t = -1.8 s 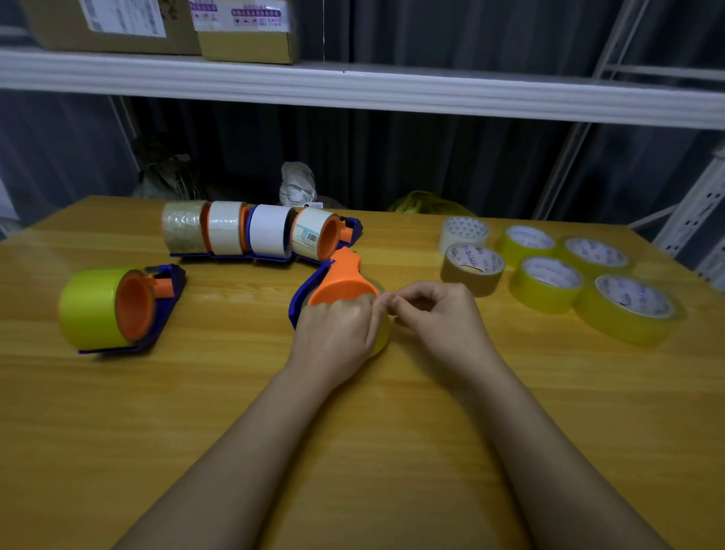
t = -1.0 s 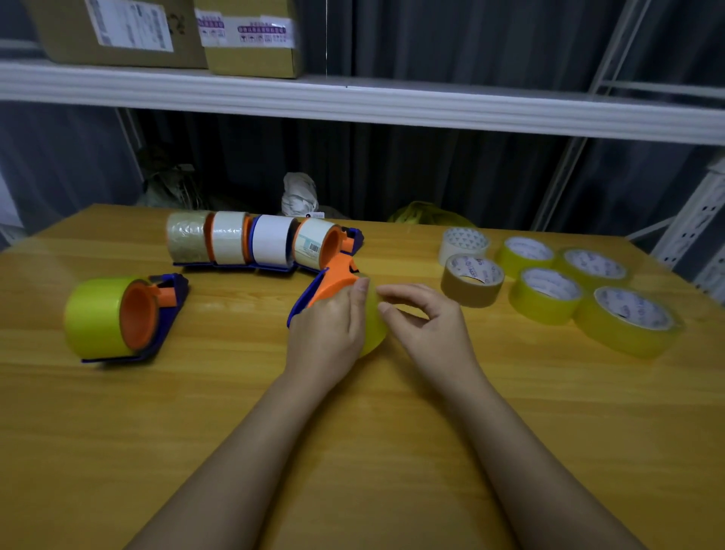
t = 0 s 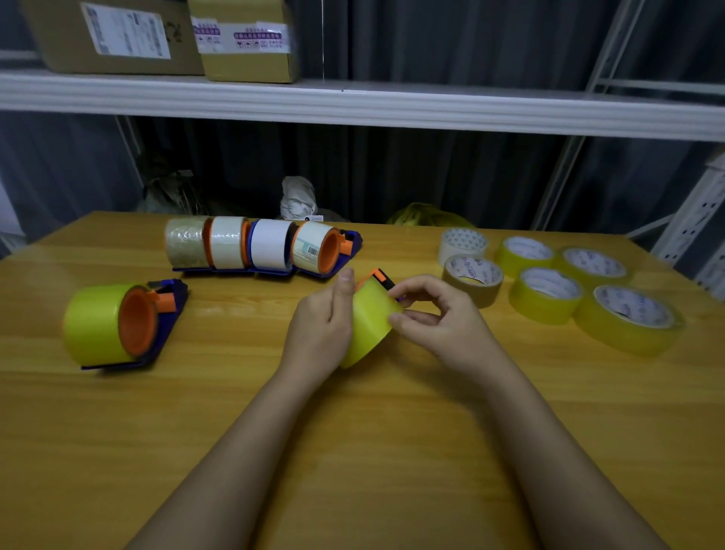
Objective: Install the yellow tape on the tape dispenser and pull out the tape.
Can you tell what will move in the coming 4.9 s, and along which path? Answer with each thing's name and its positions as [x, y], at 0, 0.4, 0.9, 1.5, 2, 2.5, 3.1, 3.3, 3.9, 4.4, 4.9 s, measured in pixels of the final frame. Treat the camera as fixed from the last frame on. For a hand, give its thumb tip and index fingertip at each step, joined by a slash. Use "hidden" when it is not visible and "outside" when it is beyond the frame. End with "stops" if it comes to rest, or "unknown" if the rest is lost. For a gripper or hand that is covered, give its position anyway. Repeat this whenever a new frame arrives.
orange and blue tape dispenser with yellow tape: [367, 318] [373, 322] [369, 321] [365, 317] [365, 317] [367, 317] [346, 300] stops
left hand: [351, 265]/[358, 318] [367, 277]/[368, 323] [366, 281]/[361, 327] [359, 277]/[366, 308] [362, 282]/[365, 319] [369, 290]/[361, 333] [374, 287]/[371, 315] [377, 292]/[375, 304] [380, 291]/[373, 306] [372, 289]/[370, 304] [373, 290]/[372, 304]
right hand: [390, 317]/[388, 297] [408, 308]/[397, 299] [405, 315]/[390, 302] [384, 322]/[384, 302] [381, 313]/[382, 296] [381, 311]/[385, 296] [378, 300]/[377, 286] [384, 297]/[379, 291] [384, 298]/[383, 299] [400, 289]/[389, 290] [388, 295]/[386, 296]

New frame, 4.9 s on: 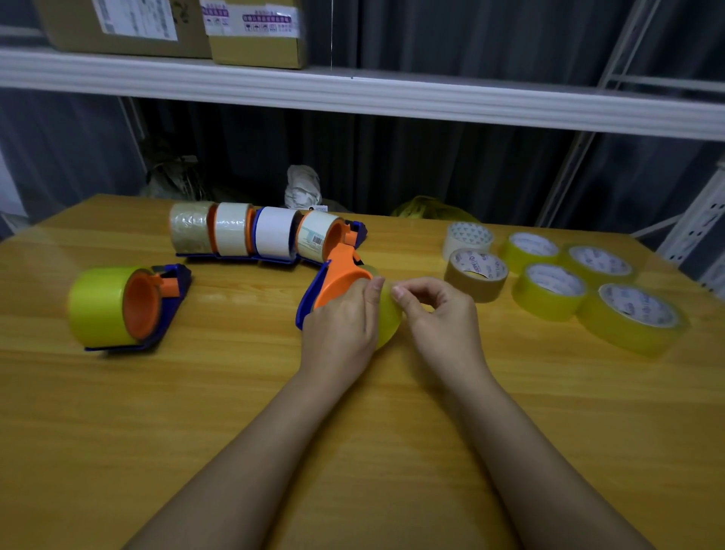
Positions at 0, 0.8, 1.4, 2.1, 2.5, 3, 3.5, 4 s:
orange and blue tape dispenser with yellow tape: [347, 290] [367, 302] [369, 308] [371, 307] [369, 306] [372, 309] [364, 309] [364, 308]
left hand: [380, 279]/[378, 294] [377, 276]/[371, 314] [361, 265]/[359, 313] [362, 262]/[362, 311] [360, 262]/[360, 309] [366, 266]/[366, 310] [349, 255]/[337, 304] [342, 253]/[337, 305]
right hand: [394, 286]/[393, 287] [414, 286]/[406, 290] [402, 277]/[387, 292] [410, 280]/[401, 277] [399, 279]/[396, 273] [412, 284]/[407, 277] [418, 271]/[428, 257] [420, 272]/[417, 267]

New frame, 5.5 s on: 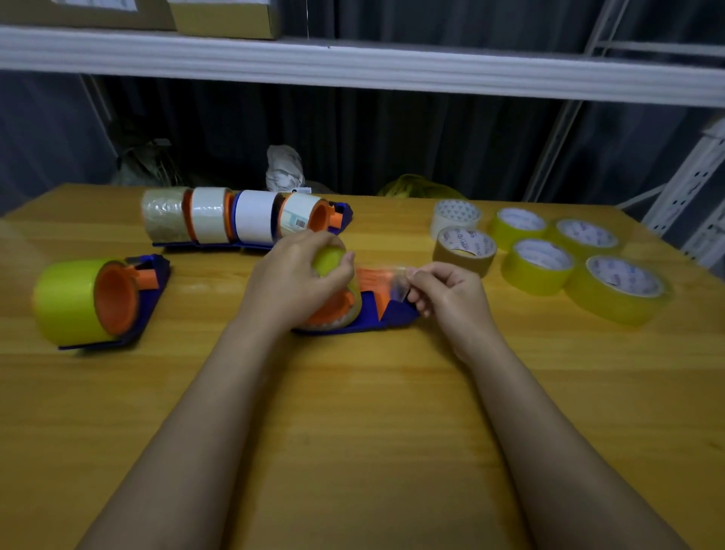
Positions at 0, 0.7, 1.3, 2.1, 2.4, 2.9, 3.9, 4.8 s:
orange and blue tape dispenser with yellow tape: [351, 294] [353, 279] [357, 265] [368, 274] [367, 275] [370, 284] [360, 276] [357, 274]
left hand: [354, 250]/[344, 242] [347, 257]/[348, 236] [355, 255]/[343, 232] [364, 264]/[358, 245] [363, 265]/[358, 247] [365, 270]/[362, 252] [345, 261]/[348, 242] [356, 258]/[328, 250]
right hand: [408, 270]/[406, 285] [435, 255]/[433, 268] [432, 260]/[431, 273] [443, 251]/[440, 266] [441, 245]/[433, 253] [443, 242]/[437, 244] [443, 254]/[436, 260] [438, 251]/[424, 263]

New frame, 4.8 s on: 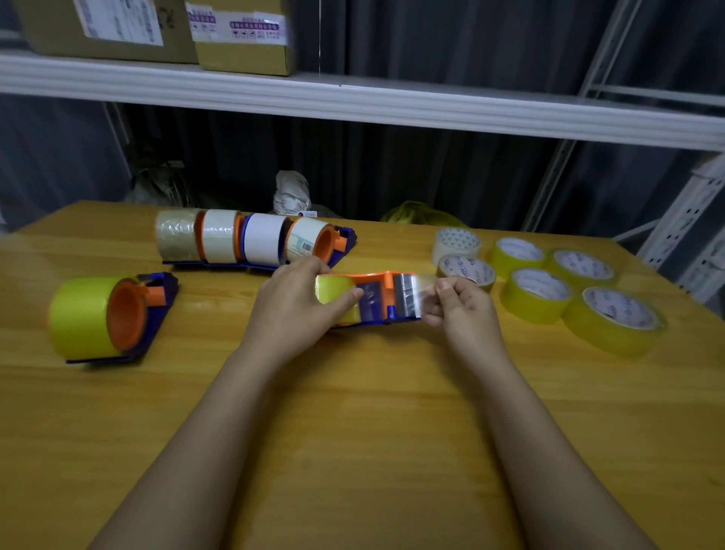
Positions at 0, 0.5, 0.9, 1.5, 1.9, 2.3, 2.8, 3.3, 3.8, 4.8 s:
orange and blue tape dispenser with yellow tape: [360, 299] [356, 301] [358, 297] [356, 297] [353, 297] [355, 297] [356, 298] [356, 298] [352, 294] [347, 281]
left hand: [360, 284]/[334, 275] [341, 280]/[335, 267] [338, 277]/[336, 269] [349, 276]/[332, 277] [347, 276]/[329, 277] [349, 277]/[331, 275] [349, 275]/[334, 265] [333, 272]/[333, 274] [342, 271]/[325, 284] [331, 262]/[317, 279]
right hand: [439, 279]/[425, 290] [439, 281]/[427, 292] [446, 278]/[433, 289] [444, 272]/[424, 277] [426, 280]/[418, 286] [433, 278]/[430, 284] [440, 277]/[436, 286] [445, 276]/[439, 287] [441, 271]/[439, 275] [426, 267]/[418, 278]

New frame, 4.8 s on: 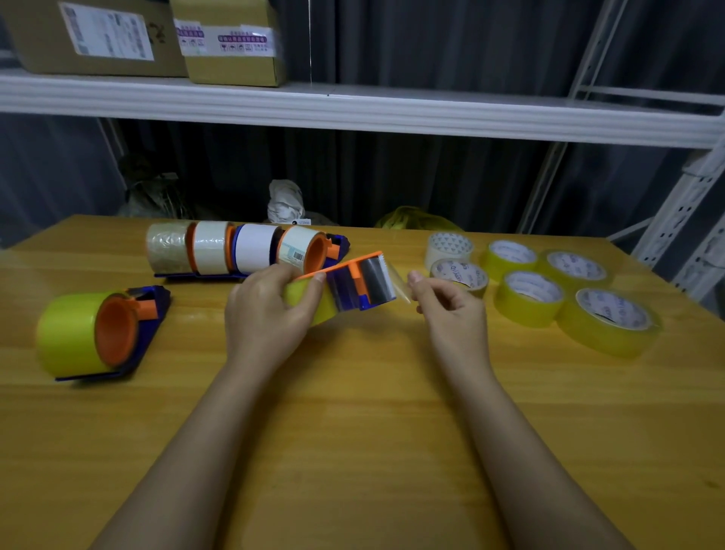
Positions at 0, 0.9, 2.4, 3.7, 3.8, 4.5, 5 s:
orange and blue tape dispenser with yellow tape: [336, 290] [341, 293] [351, 292] [333, 279] [339, 281] [321, 290] [164, 335]
left hand: [319, 272]/[306, 289] [330, 277]/[319, 292] [332, 269]/[330, 294] [297, 246]/[310, 275] [295, 245]/[320, 277] [294, 260]/[307, 289] [85, 299]/[68, 274]
right hand: [415, 274]/[407, 285] [422, 275]/[421, 272] [417, 271]/[396, 250] [375, 296]/[376, 276] [371, 294]/[384, 259] [307, 303]/[329, 289] [126, 304]/[180, 332]

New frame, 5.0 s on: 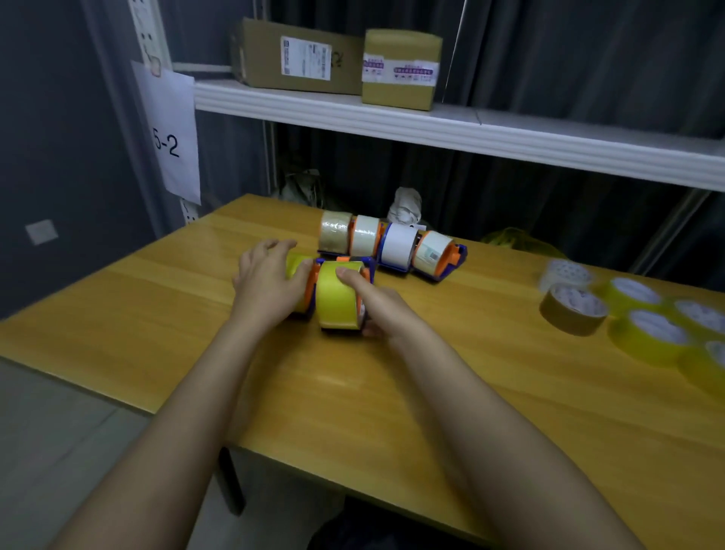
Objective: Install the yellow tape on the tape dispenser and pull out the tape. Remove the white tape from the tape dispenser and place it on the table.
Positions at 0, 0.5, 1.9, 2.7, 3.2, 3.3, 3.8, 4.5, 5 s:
orange and blue tape dispenser with white tape: [437, 255] [437, 255] [471, 263] [499, 285] [488, 275] [490, 282] [489, 296] [476, 314] [479, 316]
left hand: [307, 257]/[293, 238] [306, 266]/[291, 245] [477, 234]/[454, 223] [483, 282]/[501, 286] [466, 261]/[476, 277] [476, 269]/[479, 288] [487, 287]/[475, 244] [458, 280]/[461, 259] [461, 292]/[463, 261]
right hand: [336, 266]/[348, 295] [340, 256]/[352, 289] [502, 274]/[500, 268] [512, 294]/[517, 281] [503, 298]/[513, 270] [491, 304]/[495, 276] [506, 297]/[519, 273] [484, 315]/[498, 278] [487, 322]/[499, 285]

